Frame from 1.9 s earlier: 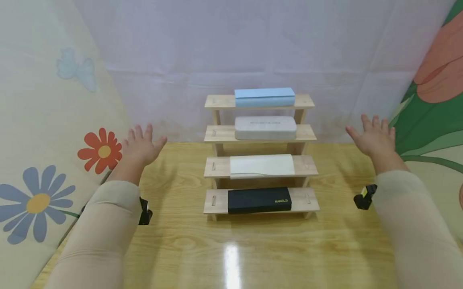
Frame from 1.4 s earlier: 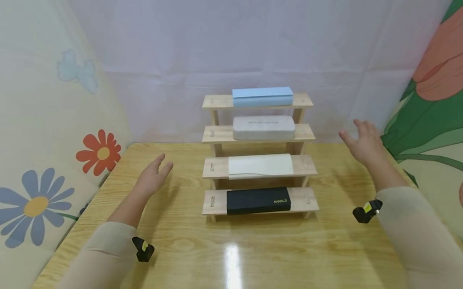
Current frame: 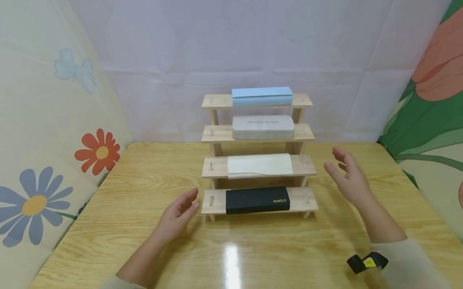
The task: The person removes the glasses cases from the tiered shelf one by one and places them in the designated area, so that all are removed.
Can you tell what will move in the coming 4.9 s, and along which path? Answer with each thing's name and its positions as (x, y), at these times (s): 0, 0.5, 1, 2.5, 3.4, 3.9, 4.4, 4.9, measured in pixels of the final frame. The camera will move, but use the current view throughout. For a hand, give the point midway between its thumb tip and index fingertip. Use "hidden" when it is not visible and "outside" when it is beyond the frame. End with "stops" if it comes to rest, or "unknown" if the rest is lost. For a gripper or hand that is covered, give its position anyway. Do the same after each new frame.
black glasses case: (258, 200) (258, 200) (258, 200) (259, 201) (258, 201) (260, 202) (269, 199) (282, 192)
left hand: (185, 195) (193, 201) stops
right hand: (313, 154) (303, 167) (292, 178) (255, 195) (249, 201) (253, 202) (261, 199) (275, 194)

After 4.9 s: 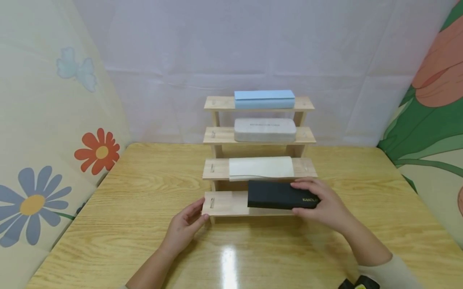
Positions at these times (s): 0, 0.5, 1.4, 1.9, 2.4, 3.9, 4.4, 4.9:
black glasses case: (283, 195) (300, 186) (329, 175) (344, 171) (351, 171) (349, 180) stops
right hand: (276, 196) (293, 190) (320, 178) (334, 174) (342, 175) (337, 180) stops

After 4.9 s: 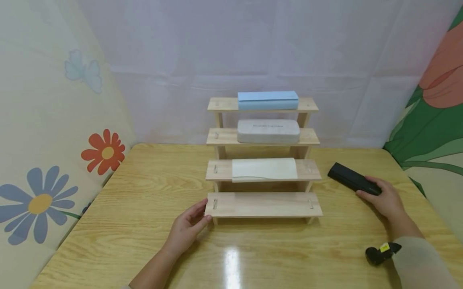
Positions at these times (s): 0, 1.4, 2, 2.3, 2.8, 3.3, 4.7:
right hand: (344, 181) (346, 172) (335, 166) (327, 165) (311, 164) (292, 165) (259, 169)

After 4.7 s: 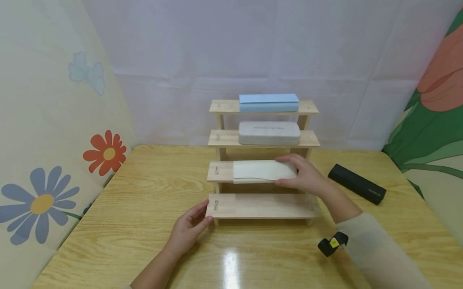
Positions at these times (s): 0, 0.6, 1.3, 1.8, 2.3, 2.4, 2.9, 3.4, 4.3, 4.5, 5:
white flap glasses case: (265, 171) (266, 171) (266, 171) (273, 172) (289, 171) (292, 170) (304, 169) (318, 169) (342, 172) (349, 174) (356, 179)
right hand: (260, 170) (256, 171) (257, 171) (265, 172) (280, 171) (283, 171) (295, 170) (309, 170) (333, 173) (340, 174) (347, 180)

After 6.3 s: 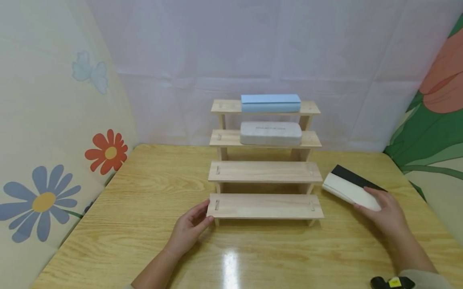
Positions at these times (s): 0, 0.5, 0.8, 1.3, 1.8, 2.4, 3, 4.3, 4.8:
right hand: (342, 194) (341, 196) (341, 197) (340, 198) (339, 199) (339, 200) (340, 202) (358, 202) (361, 195)

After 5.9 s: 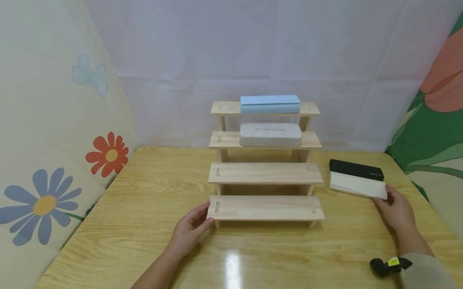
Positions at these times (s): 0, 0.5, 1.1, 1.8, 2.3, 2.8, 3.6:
white flap glasses case: (358, 185) (348, 184) stops
right hand: (364, 189) (365, 185) (355, 171) (335, 156) (320, 145) (305, 139) (282, 133)

